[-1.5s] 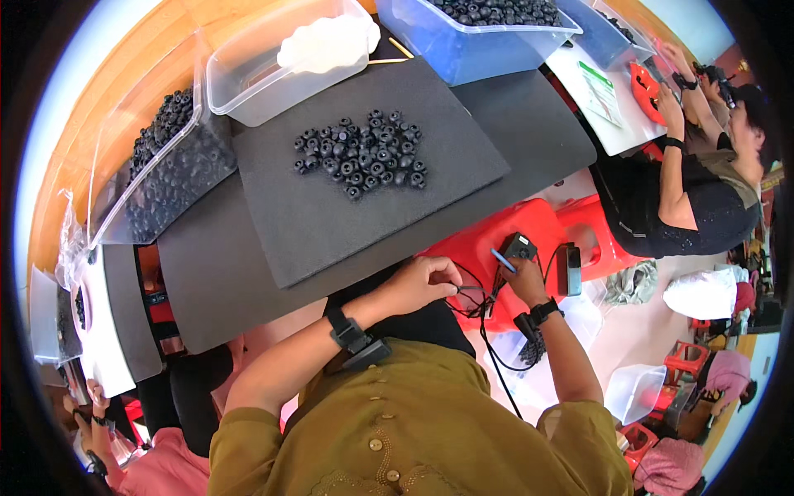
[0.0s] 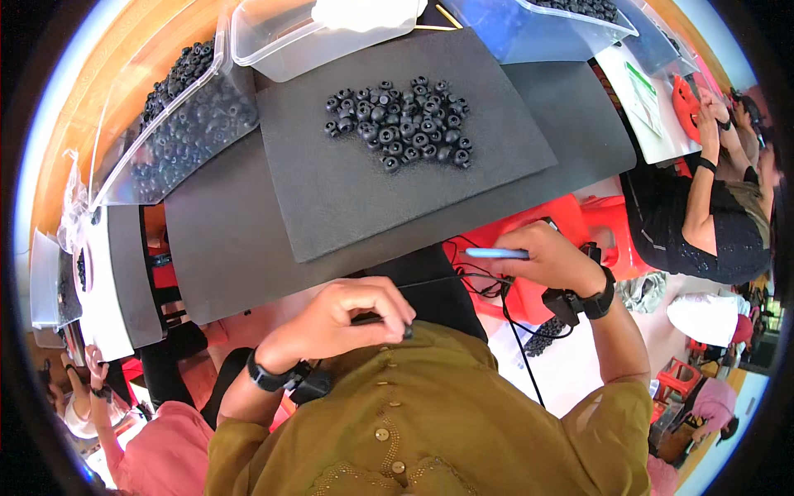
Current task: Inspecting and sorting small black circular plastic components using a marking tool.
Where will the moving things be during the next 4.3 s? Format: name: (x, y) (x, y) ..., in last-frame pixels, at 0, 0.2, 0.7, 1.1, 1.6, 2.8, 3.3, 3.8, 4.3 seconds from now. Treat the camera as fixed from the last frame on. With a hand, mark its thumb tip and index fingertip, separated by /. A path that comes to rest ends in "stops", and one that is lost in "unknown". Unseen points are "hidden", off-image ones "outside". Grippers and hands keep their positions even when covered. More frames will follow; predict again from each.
light blue craft knife: (496, 253) (484, 255) (474, 155) (444, 151) (467, 125) (397, 162) (380, 180) (374, 184) (385, 173)
small black round plastic bead: (407, 331) (364, 351) (273, 232) (289, 161) hidden hidden hidden hidden hidden
small black round plastic bead: hidden hidden hidden hidden hidden (318, 158) (325, 170) (330, 170) (332, 165)
left hand: (404, 336)/(398, 333) (353, 360)/(347, 356) (267, 238)/(260, 212) (276, 170)/(281, 149) (158, 105)/(150, 87) (311, 168)/(323, 149) (310, 172)/(324, 161) (313, 171)/(328, 160) (308, 165)/(325, 148)
right hand: (498, 269)/(498, 261) (482, 274)/(478, 260) (451, 172)/(440, 153) (424, 160)/(425, 140) (448, 143)/(444, 130) (395, 173)/(395, 155) (382, 189)/(383, 167) (379, 195)/(380, 169) (387, 185)/(387, 161)

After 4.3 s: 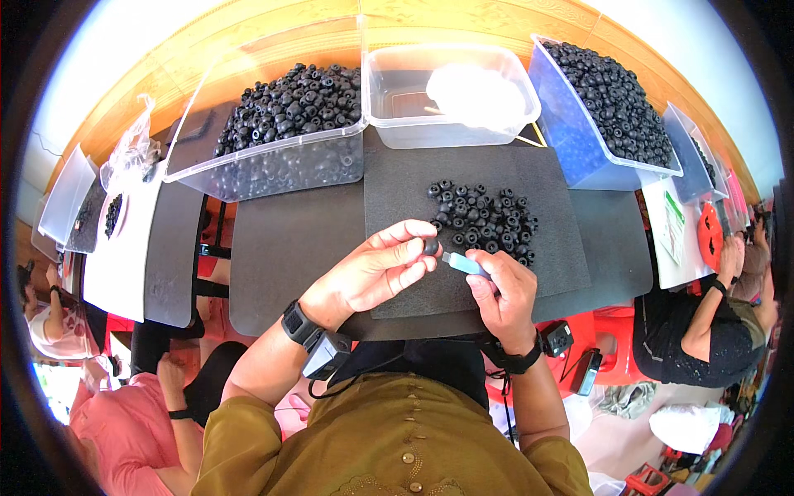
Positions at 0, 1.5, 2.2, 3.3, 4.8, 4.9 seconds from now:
light blue craft knife: (468, 265) (458, 272) (482, 272) (515, 255) (468, 273) (468, 272)
small black round plastic bead: (431, 247) (434, 262) (439, 256) (285, 87) hidden hidden
small black round plastic bead: hidden hidden hidden (436, 226) (443, 253) (442, 253)
left hand: (411, 240)/(427, 230) (420, 257)/(428, 249) (427, 256)/(435, 247) (290, 114)/(279, 93) (428, 256)/(437, 240) (427, 254)/(436, 239)
right hand: (466, 276)/(472, 256) (461, 279)/(467, 261) (468, 279)/(484, 246) (501, 262)/(504, 247) (464, 282)/(473, 262) (464, 281)/(472, 261)

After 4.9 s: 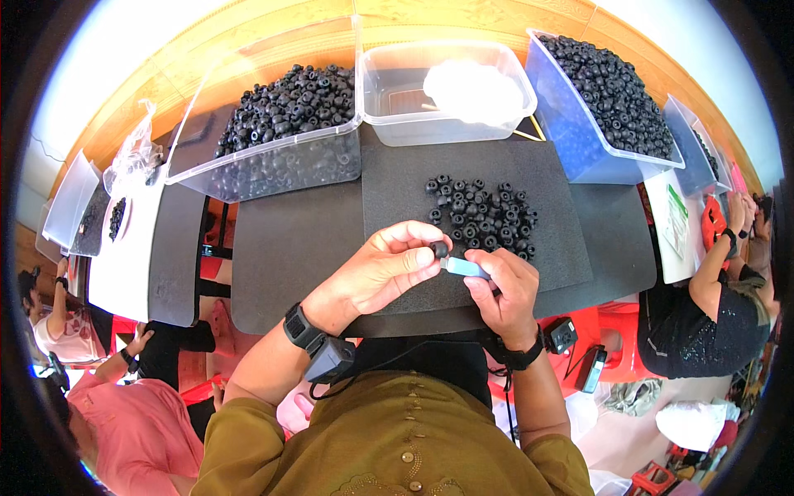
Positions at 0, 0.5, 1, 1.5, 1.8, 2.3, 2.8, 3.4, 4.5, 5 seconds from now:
light blue craft knife: (466, 268) (465, 266) (495, 259) (457, 280) (499, 266) (509, 250) (497, 253) (494, 276) (469, 261) (467, 260)
small black round plastic bead: (439, 249) (438, 254) (430, 263) (455, 259) (370, 168) hidden hidden hidden hidden hidden
small black round plastic bead: (434, 216) (434, 216) (434, 216) (434, 216) (434, 216) (434, 216) (436, 232) (474, 264) (445, 242) (446, 241)
left hand: (424, 251)/(433, 235) (424, 256)/(431, 240) (417, 265)/(427, 242) (440, 259)/(450, 244) (356, 180)/(346, 154) (436, 223)/(426, 205) (425, 230)/(430, 224) (461, 263)/(467, 253) (428, 243)/(439, 227) (430, 241)/(438, 229)
right hand: (462, 277)/(471, 257) (463, 273)/(472, 256) (484, 264)/(496, 240) (456, 288)/(459, 255) (487, 275)/(493, 245) (503, 262)/(507, 236) (492, 262)/(494, 240) (476, 273)/(485, 257) (470, 270)/(478, 252) (470, 269)/(479, 250)

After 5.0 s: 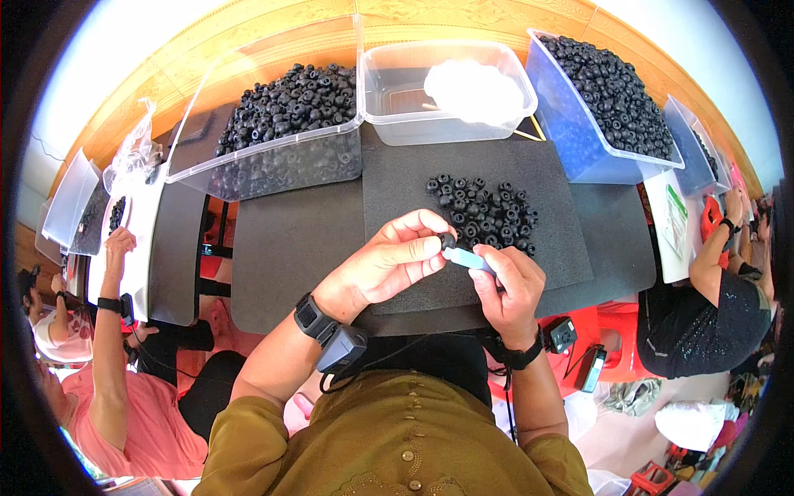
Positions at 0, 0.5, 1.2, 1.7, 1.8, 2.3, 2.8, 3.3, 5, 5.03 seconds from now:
light blue craft knife: (468, 259) (501, 236) (462, 276) (551, 214) (561, 219) (585, 215) (574, 215) (559, 211) (523, 188) (524, 187)
small black round plastic bead: (447, 241) (445, 279) (456, 253) hidden hidden hidden hidden hidden hidden hidden
small pile of black plastic beads: (484, 212) (484, 212) (484, 212) (484, 212) (484, 212) (490, 214) (470, 220) (478, 223) (467, 213) (467, 212)
left hand: (431, 240)/(439, 228) (431, 277)/(436, 260) (442, 251)/(448, 240) (265, 111)/(261, 96) (274, 115)/(273, 96) (526, 241)/(537, 213) (504, 241)/(506, 224) (459, 221)/(463, 192) (452, 262)/(463, 233) (453, 259)/(463, 231)
right hand: (470, 268)/(480, 249) (494, 251)/(501, 238) (464, 281)/(465, 252) (543, 232)/(533, 213) (551, 234)/(543, 217) (580, 232)/(571, 213) (573, 229)/(558, 216) (564, 208)/(546, 201) (526, 189)/(510, 180) (526, 189)/(510, 180)

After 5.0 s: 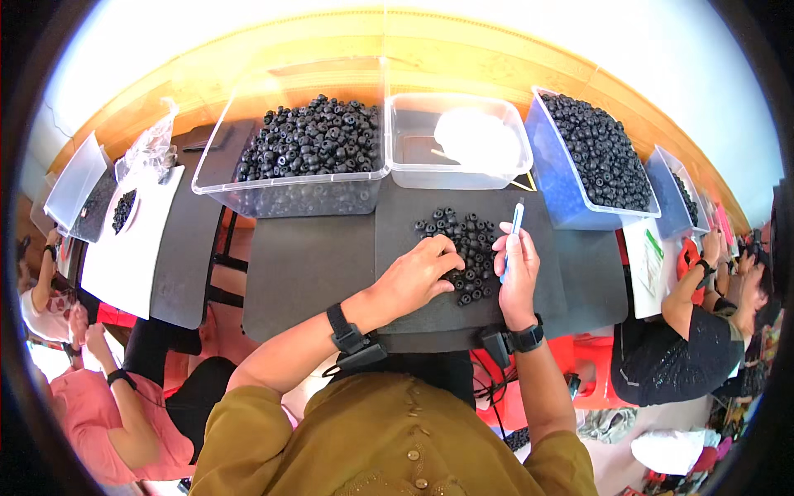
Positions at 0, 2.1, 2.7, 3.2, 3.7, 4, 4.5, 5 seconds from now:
light blue craft knife: (514, 232) (469, 285) (478, 282) (465, 284) (462, 283) (462, 282) (488, 275) (501, 272)
small black round plastic bead: hidden (445, 263) (443, 264) (445, 263) (446, 264) (445, 266) (441, 273) (375, 156)
left hand: (448, 289)/(459, 266) (437, 260)/(444, 254) (439, 271)/(445, 248) (435, 262)/(446, 252) (435, 261)/(442, 258) (435, 263)/(441, 259) (432, 270)/(439, 267) (369, 168)/(367, 149)
right hand: (516, 234)/(502, 225) (466, 292)/(468, 275) (474, 288)/(477, 273) (463, 292)/(469, 276) (461, 293)/(468, 275) (462, 292)/(468, 276) (487, 282)/(490, 271) (494, 282)/(492, 269)

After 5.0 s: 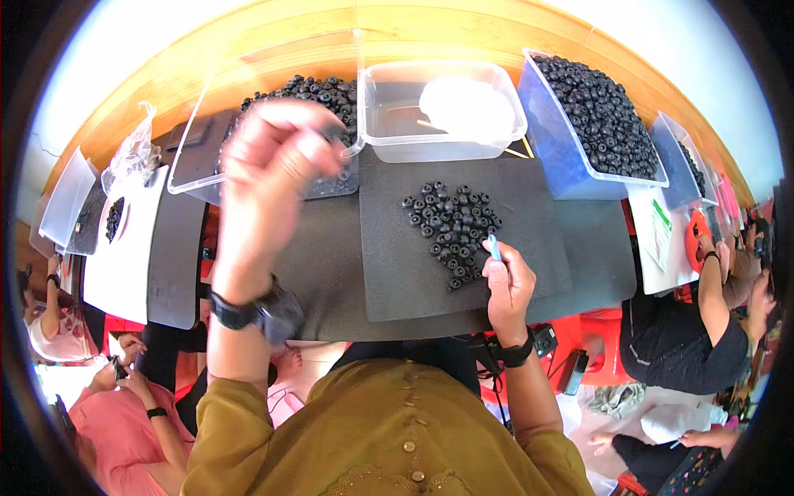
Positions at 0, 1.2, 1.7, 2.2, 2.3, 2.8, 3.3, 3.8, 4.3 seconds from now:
light blue craft knife: (495, 249) (478, 259) (465, 267) (458, 270) (457, 271) (452, 269) stops
small black round plastic bead: hidden (422, 243) (429, 247) (434, 249) (434, 250) (430, 255) (428, 259) stops
left hand: (326, 147)/(323, 127) (412, 239)/(425, 229) (413, 246)/(420, 237) (416, 248)/(422, 240) (416, 250)/(422, 240) (417, 257)/(419, 242) (414, 260)/(415, 245) stops
right hand: (488, 261)/(485, 246) (476, 266)/(475, 252) (462, 274)/(464, 258) (456, 276)/(458, 261) stops

